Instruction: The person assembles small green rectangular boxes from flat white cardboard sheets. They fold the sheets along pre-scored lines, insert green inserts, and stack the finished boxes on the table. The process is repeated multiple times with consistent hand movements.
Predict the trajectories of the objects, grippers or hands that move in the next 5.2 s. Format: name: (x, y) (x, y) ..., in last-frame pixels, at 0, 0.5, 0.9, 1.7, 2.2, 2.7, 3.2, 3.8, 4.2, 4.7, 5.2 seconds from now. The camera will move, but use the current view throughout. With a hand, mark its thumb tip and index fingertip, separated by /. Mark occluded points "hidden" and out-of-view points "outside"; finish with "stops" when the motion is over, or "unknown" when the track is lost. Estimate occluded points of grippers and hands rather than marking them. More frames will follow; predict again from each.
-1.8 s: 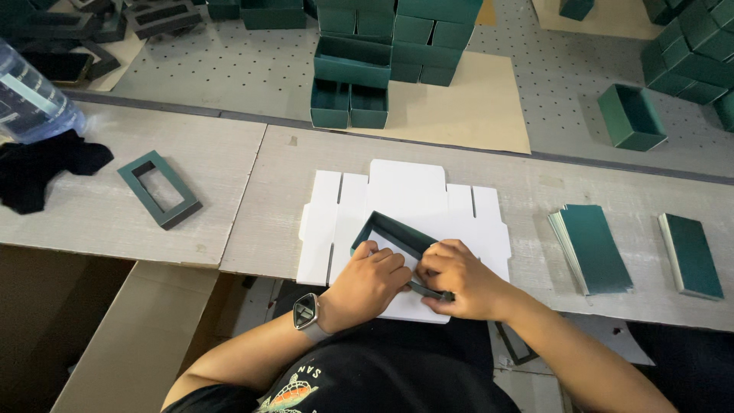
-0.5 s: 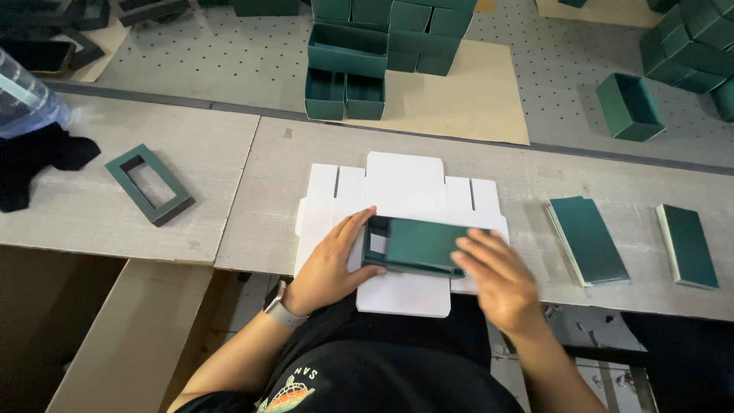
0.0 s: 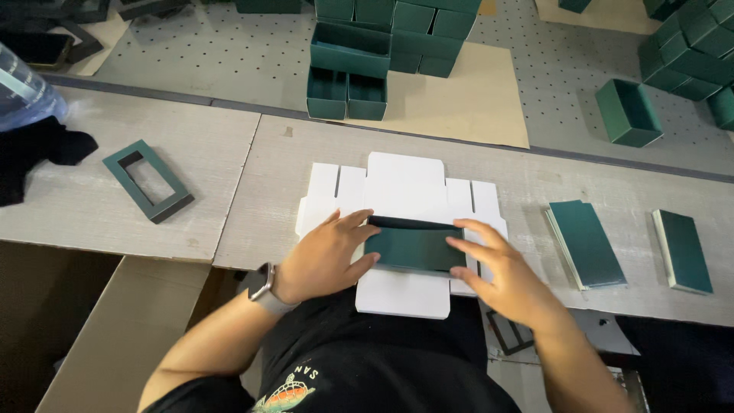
green open cardboard box: (414, 247) (416, 246) (415, 246) (406, 227) (346, 85) (348, 76) (350, 72) stops
green rectangular insert card: (414, 249) (416, 248) (415, 251) (406, 233) hidden hidden hidden hidden hidden hidden hidden
white and green foldable box sheet: (405, 212) (405, 212) (405, 212) (405, 212) (405, 212) (405, 212) (405, 212) (405, 212) (405, 212) (411, 232) (408, 231)
left hand: (376, 258)/(374, 232) (373, 260)/(361, 240) (369, 253)/(358, 231) (319, 240)/(316, 229) (331, 132)/(286, 85) (327, 102)/(303, 69) (334, 91)/(304, 67) (340, 131)/(294, 76) (382, 329)/(375, 255) (382, 320)/(378, 266) (379, 263)/(360, 267)
right hand: (456, 272)/(448, 242) (458, 268)/(458, 241) (452, 269)/(453, 244) (440, 254)/(442, 245) (372, 103)/(379, 96) (379, 103)/(400, 61) (379, 97)/(398, 60) (401, 146)/(410, 103) (428, 328)/(435, 261) (459, 289)/(440, 270) (435, 270)/(448, 275)

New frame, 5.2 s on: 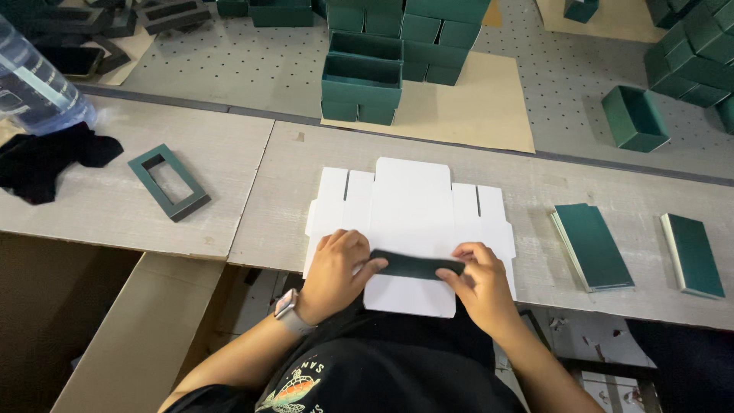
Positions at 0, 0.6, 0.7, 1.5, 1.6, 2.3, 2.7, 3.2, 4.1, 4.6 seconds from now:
white and green foldable box sheet: (413, 232) (413, 232) (414, 233) (413, 225) (414, 223) (426, 230) (422, 205) stops
left hand: (385, 262)/(366, 267) (394, 270)/(388, 255) (392, 267)/(387, 258) (389, 235)/(397, 220) (391, 232)/(401, 214) (411, 250)/(420, 244) (350, 196)/(355, 189) (390, 239)/(363, 190) (400, 267)/(409, 240) (411, 251)/(399, 247)
right hand: (439, 270)/(453, 276) (426, 274)/(431, 254) (422, 274)/(430, 256) (427, 239)/(417, 228) (431, 239)/(417, 226) (561, 248)/(558, 203) (483, 287)/(475, 276) (474, 237)/(485, 238) (422, 274)/(428, 258) (428, 247)/(434, 252)

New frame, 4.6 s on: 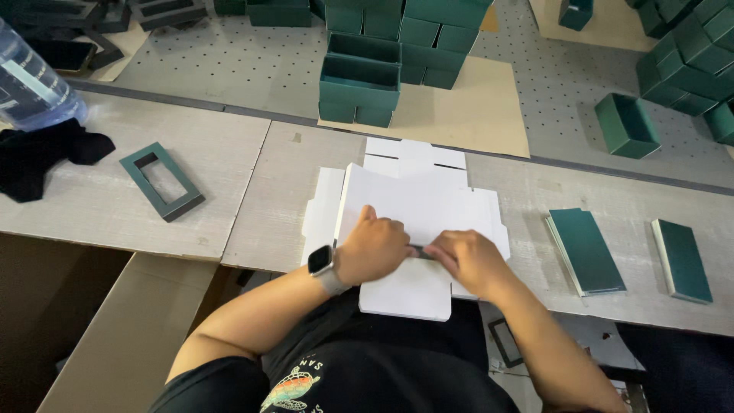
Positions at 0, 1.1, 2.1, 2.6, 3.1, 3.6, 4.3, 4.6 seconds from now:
white and green foldable box sheet: (417, 212) (407, 201) (409, 209) (411, 214) (416, 201) (415, 229) (410, 234) (410, 228)
left hand: (408, 254)/(396, 250) (395, 318)/(393, 275) (396, 315)/(391, 270) (382, 285)/(399, 255) (379, 234)/(393, 233) (331, 196)/(314, 167) (348, 272)/(362, 250) (368, 281)/(367, 246)
right hand: (425, 250)/(431, 255) (389, 267)/(354, 241) (401, 242)/(384, 260) (505, 259)/(470, 232) (482, 269)/(502, 208) (430, 312)/(431, 295) (447, 287)/(437, 261) (446, 265)/(437, 258)

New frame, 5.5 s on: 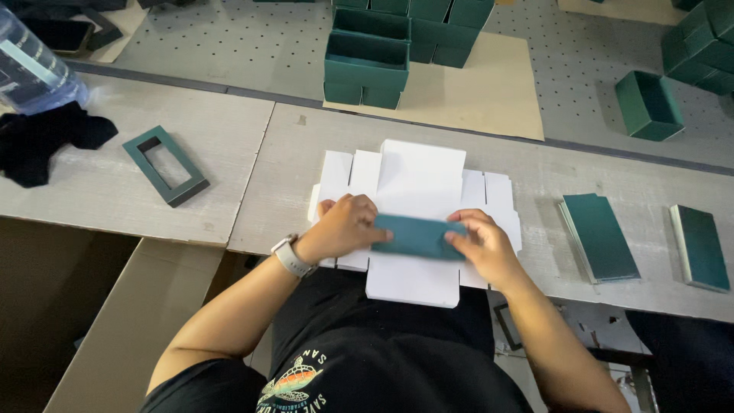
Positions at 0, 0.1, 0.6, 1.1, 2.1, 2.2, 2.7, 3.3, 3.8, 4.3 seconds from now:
white and green foldable box sheet: (419, 211) (419, 213) (419, 218) (420, 206) (411, 205) (411, 204) (408, 195) (403, 202) (403, 201) (406, 195)
left hand: (391, 237)/(373, 236) (384, 248)/(376, 224) (398, 264)/(386, 241) (401, 223)/(421, 175) (344, 282)/(374, 208) (365, 300)/(366, 195) (383, 225)/(377, 163) (380, 264)/(381, 255) (393, 240)/(387, 228) (372, 244)/(383, 245)
right hand: (445, 239)/(447, 234) (443, 248)/(457, 214) (430, 264)/(437, 243) (432, 218)/(441, 178) (461, 274)/(467, 278) (454, 272)/(456, 269) (424, 232)/(450, 163) (414, 275)/(418, 262) (413, 240)/(420, 231) (437, 267)/(422, 252)

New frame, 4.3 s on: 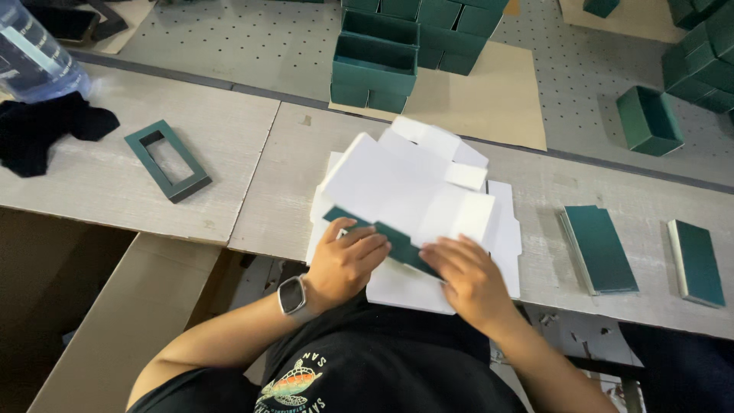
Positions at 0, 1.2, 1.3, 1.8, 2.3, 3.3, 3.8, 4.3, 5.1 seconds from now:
white and green foldable box sheet: (411, 201) (408, 200) (407, 202) (409, 203) (428, 238) (422, 245) (428, 247) (425, 248) (425, 235)
left hand: (375, 249)/(386, 250) (387, 314)/(388, 268) (388, 315)/(388, 267) (394, 316)/(388, 269) (379, 294)/(364, 254) (370, 259)/(365, 258) (397, 263)/(403, 259) (367, 279)/(400, 259) (396, 270)/(391, 264)
right hand: (439, 273)/(424, 258) (381, 214)/(365, 235) (400, 227)/(382, 248) (450, 134)/(450, 140) (485, 247)/(480, 244) (471, 265)/(473, 264) (463, 273)/(454, 272) (480, 290)/(450, 265) (458, 274)/(451, 273)

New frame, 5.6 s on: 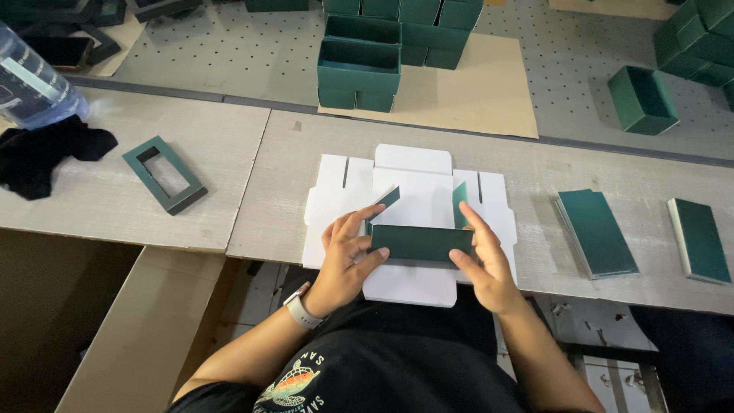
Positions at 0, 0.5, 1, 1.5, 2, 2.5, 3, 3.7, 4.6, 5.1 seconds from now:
white and green foldable box sheet: (417, 225) (419, 227) (419, 227) (437, 243) (438, 242) (437, 241) (440, 246) (423, 224) (426, 229) (419, 222)
left hand: (387, 252)/(384, 260) (389, 257)/(394, 250) (391, 258)/(394, 256) (391, 258)/(390, 275) (387, 257)/(389, 273) (379, 253)/(387, 273) (384, 257)/(385, 268) (411, 251)/(408, 244) (357, 232)/(372, 234) (375, 234)/(340, 180)
right hand: (460, 251)/(470, 204) (452, 260)/(450, 258) (437, 264)/(448, 265) (428, 314)/(440, 301) (431, 314)/(425, 288) (433, 314)/(429, 290) (479, 299)/(463, 295) (442, 266)/(434, 253) (478, 243)/(481, 238) (465, 235)/(463, 225)

